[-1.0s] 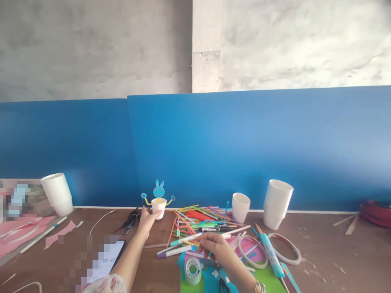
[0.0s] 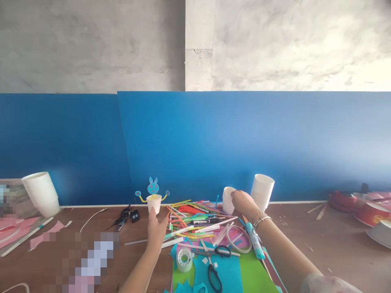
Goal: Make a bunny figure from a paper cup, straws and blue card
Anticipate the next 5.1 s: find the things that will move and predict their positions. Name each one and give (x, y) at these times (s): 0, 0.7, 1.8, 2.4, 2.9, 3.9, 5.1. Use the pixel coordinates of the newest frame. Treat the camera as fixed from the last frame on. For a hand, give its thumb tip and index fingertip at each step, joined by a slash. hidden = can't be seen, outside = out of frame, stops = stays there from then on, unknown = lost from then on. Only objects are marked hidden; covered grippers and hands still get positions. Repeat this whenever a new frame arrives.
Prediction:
single white paper cup: (229, 199) (230, 199) (180, 222) (177, 223) (186, 224) (185, 225) (183, 229)
black-handled scissors: (212, 261) (212, 261) (212, 261) (211, 236) (211, 236) (201, 245) (199, 248)
left hand: (169, 217)/(159, 206) (182, 230)/(181, 220) (180, 217)/(183, 212) (185, 220)/(178, 212) (189, 232)/(183, 211) (183, 222)/(185, 226) (182, 225)/(184, 233)
right hand: (229, 200)/(230, 195) (229, 195)/(230, 190) (218, 253)/(208, 244) (204, 232)/(204, 225) (199, 226)/(194, 215) (201, 237)/(191, 227) (201, 240)/(189, 230)

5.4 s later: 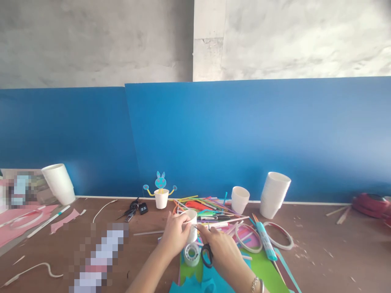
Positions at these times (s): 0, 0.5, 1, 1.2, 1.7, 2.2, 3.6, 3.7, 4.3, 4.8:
single white paper cup: (191, 225) (189, 215) (190, 217) (190, 216) (181, 214) (178, 213) (188, 223) (189, 223) (195, 226) (192, 224)
black-handled scissors: (205, 246) (214, 238) (211, 234) (215, 236) (209, 263) (212, 261) stops
long wooden stick: hidden hidden hidden hidden (269, 250) (269, 250) (269, 250) (269, 249) (264, 241) (260, 220)
left hand: (189, 223)/(192, 229) (187, 221)/(193, 226) (187, 223)/(192, 221) (187, 221)/(191, 202) (184, 211)/(170, 194) (177, 204)/(174, 201) (189, 212)/(191, 209) (192, 216)/(193, 210) (192, 215)/(197, 212) (193, 216)/(193, 210)
right hand: (214, 243)/(198, 227) (199, 227)/(189, 234) (200, 229)/(193, 236) (200, 225)/(193, 236) (219, 261)/(206, 231) (222, 223)/(214, 221) (274, 242)/(266, 238) (273, 242)/(265, 238) (271, 235)/(267, 240) (269, 222)/(266, 229)

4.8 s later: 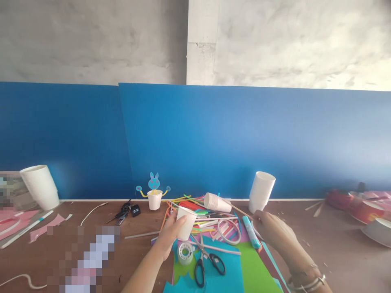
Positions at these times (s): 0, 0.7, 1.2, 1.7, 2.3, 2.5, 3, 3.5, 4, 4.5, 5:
single white paper cup: (185, 223) (186, 222) (187, 222) (182, 230) (181, 229) (181, 229) (181, 230) (180, 231) (183, 232) (179, 214) (179, 217)
long wooden stick: (249, 216) (219, 216) (219, 215) (223, 219) (221, 226) (220, 225) (220, 225) (220, 227) (220, 233) (235, 224) (217, 245)
left hand: (186, 215)/(186, 210) (191, 228)/(187, 209) (191, 229)/(189, 208) (175, 233)/(189, 215) (173, 230)/(190, 219) (172, 230)/(190, 218) (171, 232)/(189, 218) (172, 231)/(190, 216) (180, 230)/(191, 225) (181, 215)/(181, 205) (182, 218)/(175, 207)
right hand: (256, 218)/(254, 224) (215, 216)/(214, 222) (214, 212)/(215, 217) (207, 217)/(209, 225) (203, 223)/(204, 231) (204, 222)/(204, 229) (204, 222)/(205, 229) (203, 223)/(202, 230) (198, 227)/(199, 235) (213, 216)/(210, 218) (202, 231)/(199, 236)

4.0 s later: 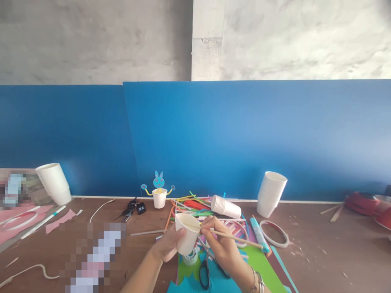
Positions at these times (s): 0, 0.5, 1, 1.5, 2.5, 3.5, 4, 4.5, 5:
single white paper cup: (187, 233) (183, 214) (184, 216) (190, 218) (190, 220) (191, 215) (179, 210) (191, 219) (194, 222)
long wooden stick: (225, 236) (243, 228) (223, 249) (231, 239) (225, 231) (227, 239) (242, 221) (224, 237) (211, 231)
left hand: (184, 230)/(196, 226) (186, 215)/(186, 204) (187, 218)/(180, 206) (186, 220)/(188, 215) (186, 214)/(188, 220) (191, 221)/(174, 195) (183, 216)/(175, 201) (182, 225)/(189, 208) (187, 229)/(193, 211)
right hand: (203, 229)/(203, 236) (219, 218)/(216, 220) (207, 233)/(203, 237) (208, 227)/(202, 228) (209, 222)/(203, 224) (208, 224)/(202, 223) (229, 210)/(221, 219) (209, 223)/(209, 234) (204, 229)/(202, 228)

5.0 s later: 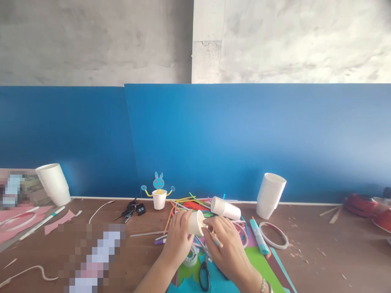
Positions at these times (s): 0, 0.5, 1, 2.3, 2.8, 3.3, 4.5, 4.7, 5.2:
single white paper cup: (194, 223) (194, 220) (187, 215) (186, 221) (186, 221) (184, 222) (182, 215) (184, 218) (186, 217)
black-handled scissors: (206, 265) (206, 265) (206, 265) (206, 265) (207, 261) hidden (202, 262) (199, 271) (199, 271)
long wooden stick: (211, 232) (194, 216) (244, 192) (223, 232) hidden hidden hidden hidden (234, 240)
left hand: (186, 230)/(193, 212) (200, 230)/(194, 209) (186, 224)/(182, 204) (185, 219)/(191, 212) (185, 218)/(189, 212) (184, 216)/(188, 214) (188, 220)/(179, 205) (191, 225)/(180, 207) (192, 224)/(183, 209)
right hand: (204, 230)/(202, 229) (208, 223)/(202, 223) (234, 209)/(230, 211) (228, 233)/(226, 233) (220, 258)/(204, 237) unknown

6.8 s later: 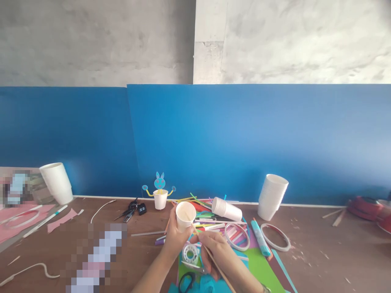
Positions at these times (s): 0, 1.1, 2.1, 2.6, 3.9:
single white paper cup: (185, 216) (186, 217) (187, 219) (187, 218) (178, 212)
long wooden stick: (213, 260) (213, 261) (198, 239) (197, 237) (216, 229)
left hand: (192, 224)/(182, 205) (192, 226)/(185, 208) (190, 230)/(187, 209) (191, 229)/(186, 209) (186, 217)/(179, 206)
right hand: (197, 232)/(189, 242) (197, 233)/(189, 241) (191, 239)/(198, 253) (191, 238)/(198, 253) (219, 265)/(205, 259)

